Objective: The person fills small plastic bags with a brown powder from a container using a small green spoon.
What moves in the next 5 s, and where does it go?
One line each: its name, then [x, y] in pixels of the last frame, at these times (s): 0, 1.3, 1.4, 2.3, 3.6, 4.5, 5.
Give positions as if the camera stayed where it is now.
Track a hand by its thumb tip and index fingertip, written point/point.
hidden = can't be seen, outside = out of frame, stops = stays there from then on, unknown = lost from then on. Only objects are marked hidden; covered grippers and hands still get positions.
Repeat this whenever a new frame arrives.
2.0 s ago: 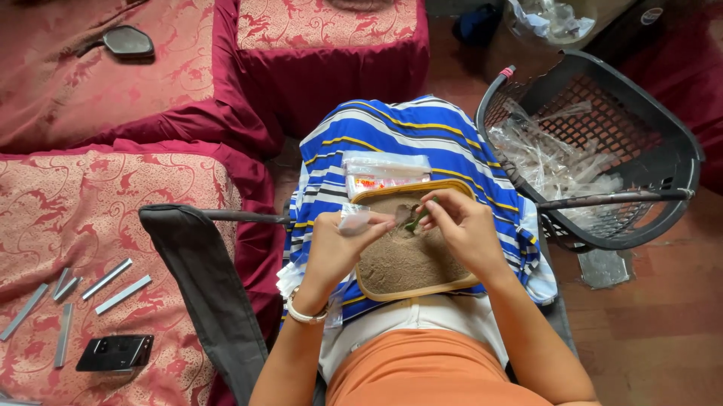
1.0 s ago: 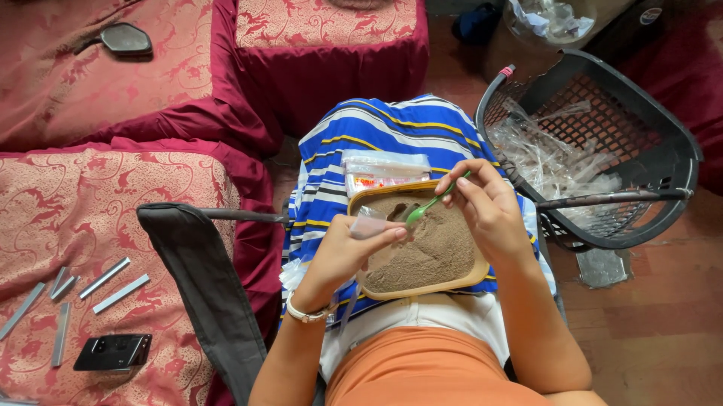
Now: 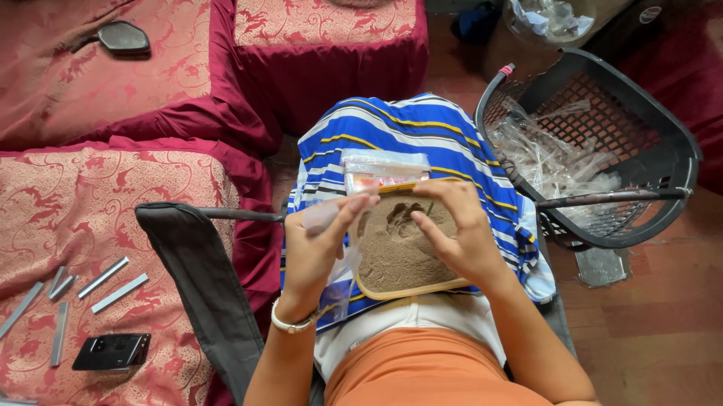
bunch of empty clear plastic bags: [321, 219] [335, 256] [323, 238] [351, 234] [365, 235] [331, 231] [213, 248]
narrow clear plastic bag: [364, 223] [405, 248] [404, 248] [383, 224] hidden hidden hidden
narrow clear plastic bag: hidden hidden hidden hidden hidden [373, 245] [268, 228]
left hand: [369, 198]/[371, 195] [373, 281]/[378, 277] [375, 273]/[381, 264] [382, 239]/[378, 255] [405, 244]/[407, 261] [383, 237]/[379, 230] [267, 223]/[268, 222]
right hand: [416, 215]/[412, 191] [446, 188]/[428, 197] [421, 217]/[407, 229] [379, 236]/[391, 239] [403, 237]/[412, 207] [414, 222]/[411, 207] [436, 195]/[426, 194]

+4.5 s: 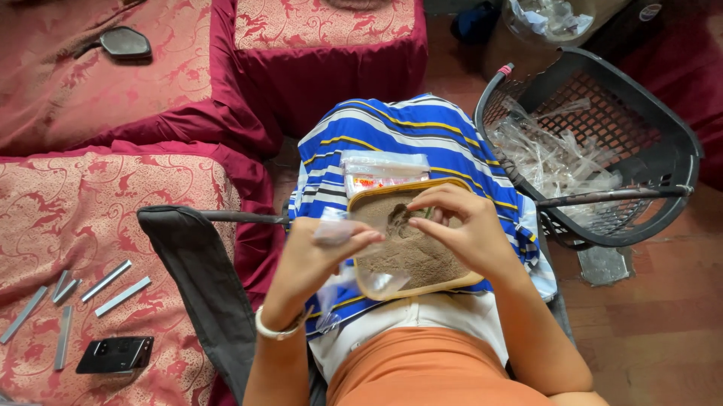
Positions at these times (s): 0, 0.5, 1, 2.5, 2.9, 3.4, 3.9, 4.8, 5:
small green spoon: [427, 214] [420, 208] [442, 202] hidden hidden hidden [407, 228] stops
bunch of empty clear plastic bags: [331, 231] [214, 249] [329, 227] [350, 234] [354, 236] [353, 237] [352, 238] [370, 298] [324, 254]
narrow clear plastic bag: [373, 245] [268, 229] [374, 229] [391, 229] [405, 218] [405, 211] [411, 224] [434, 255] [415, 252]
left hand: [382, 237]/[378, 230] [267, 224]/[268, 223] [371, 230]/[370, 229] [401, 239]/[388, 235] [398, 242]/[400, 239] [400, 238]/[402, 230] [411, 262]/[401, 254] [398, 332]/[403, 330] [368, 275]/[359, 294]
right hand: [413, 222]/[411, 207] [435, 195]/[426, 193] [466, 180]/[454, 173] [403, 223]/[391, 215] [411, 246]/[392, 192] [404, 235]/[404, 204] [418, 220]/[410, 223] [482, 159]/[454, 158] [434, 199]/[416, 212]

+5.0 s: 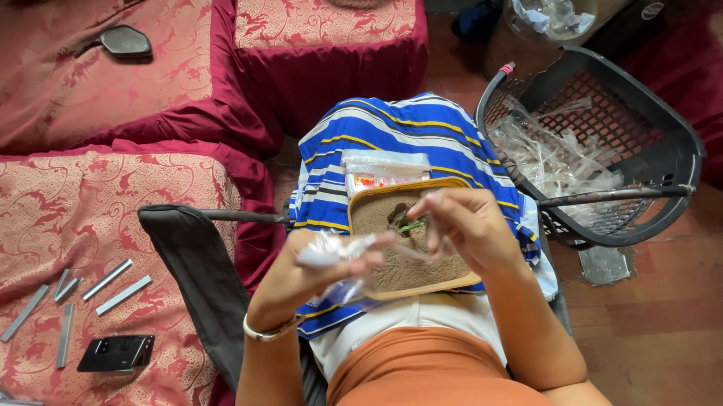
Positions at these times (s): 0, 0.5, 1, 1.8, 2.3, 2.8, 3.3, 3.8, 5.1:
small green spoon: [410, 227] [410, 227] [410, 227] [410, 227] [410, 227] [410, 227] [409, 217] [440, 197] [410, 225]
bunch of empty clear plastic bags: [325, 254] [360, 242] [365, 238] [371, 236] [377, 240] [354, 236] [343, 229] [350, 221] [334, 222]
narrow clear plastic bag: [417, 251] [402, 213] [409, 213] [564, 164] hidden hidden hidden hidden hidden
narrow clear plastic bag: hidden hidden hidden hidden hidden [391, 240] [380, 233] [392, 226] [391, 221]
left hand: [369, 275]/[361, 294] [398, 255]/[387, 275] [414, 243]/[398, 258] [396, 243]/[411, 254] [413, 259]/[412, 269] [403, 253]/[403, 236] [375, 232]/[382, 226] [393, 227]/[392, 217] [397, 218]/[392, 210]
right hand: [436, 199]/[418, 212] [387, 278]/[385, 245] [396, 232]/[417, 236] [600, 149]/[606, 166] [397, 256]/[402, 243] [405, 244]/[404, 244] [419, 210]/[408, 201] [455, 180]/[447, 164] [398, 233]/[397, 196]

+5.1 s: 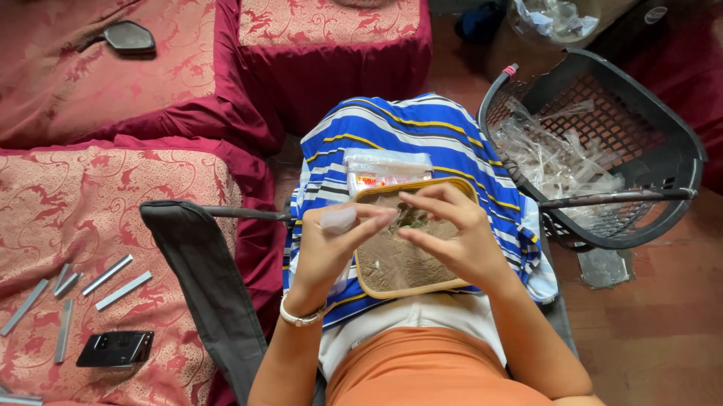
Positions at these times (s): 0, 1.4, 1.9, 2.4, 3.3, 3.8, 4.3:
bunch of empty clear plastic bags: [337, 221] [384, 265] [394, 287] [367, 236] [378, 233] [366, 224] [368, 228]
narrow clear plastic bag: [393, 221] [404, 253] [456, 247] [429, 248] [400, 221] [442, 195] [626, 137]
left hand: [399, 218]/[394, 209] [432, 310]/[412, 296] [428, 318]/[435, 314] [421, 275]/[399, 271] [408, 245]/[399, 264] [410, 246]/[407, 224] [387, 223]/[414, 236]
right hand: [400, 232]/[400, 195] [432, 272]/[397, 259] [540, 159]/[506, 159] [445, 219]/[419, 225] [407, 233]/[424, 236] [463, 185]/[458, 188] [629, 165]/[654, 162]

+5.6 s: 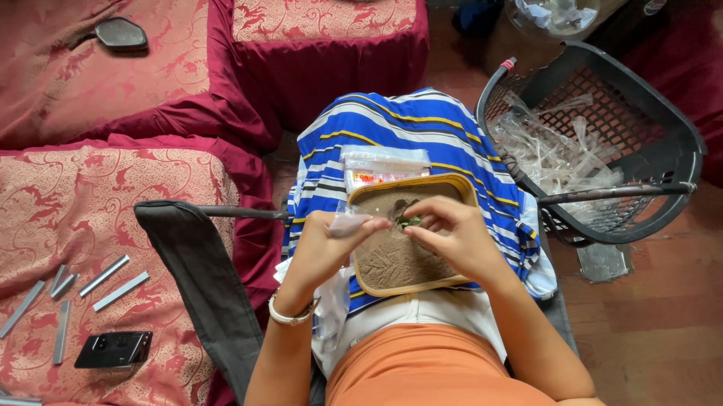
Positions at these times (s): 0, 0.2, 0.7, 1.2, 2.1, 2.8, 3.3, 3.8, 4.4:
small green spoon: [410, 221] [418, 207] [441, 198] [418, 210] [448, 189] [431, 215] stops
bunch of empty clear plastic bags: [346, 224] [339, 218] [355, 219] [363, 222] [372, 230] [355, 234] [374, 249] [391, 294] [375, 258]
narrow clear plastic bag: [382, 224] [383, 219] [397, 224] [391, 234] [391, 249] [387, 259] [402, 239] [442, 249] [421, 240]
left hand: [388, 224]/[386, 222] [385, 224]/[384, 216] [400, 230]/[396, 218] [401, 237]/[397, 218] [407, 242]/[405, 233] [414, 257]/[402, 248] [430, 281]/[428, 236] [415, 326]/[423, 320] [408, 290]/[395, 286]
right hand: [408, 230]/[405, 214] [421, 203]/[414, 198] [460, 177]/[447, 174] [443, 190]/[429, 187] [470, 160]/[447, 150] [413, 223]/[404, 218] [391, 259]/[391, 252] [495, 178]/[467, 186] [439, 200]/[412, 206]

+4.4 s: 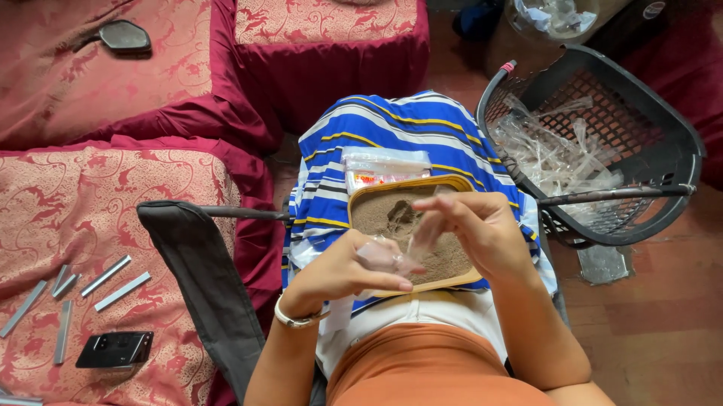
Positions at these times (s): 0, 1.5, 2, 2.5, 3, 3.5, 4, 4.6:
bunch of empty clear plastic bags: [377, 257] [315, 232] [198, 234] [300, 224] [367, 241] [355, 235] [352, 236] [356, 225]
left hand: [411, 290]/[397, 285] [364, 241]/[367, 231] [242, 221]/[249, 201] [321, 212]/[351, 230] [407, 262]/[398, 270] [398, 253]/[398, 240] [388, 241]/[391, 233] [400, 233]/[397, 221]

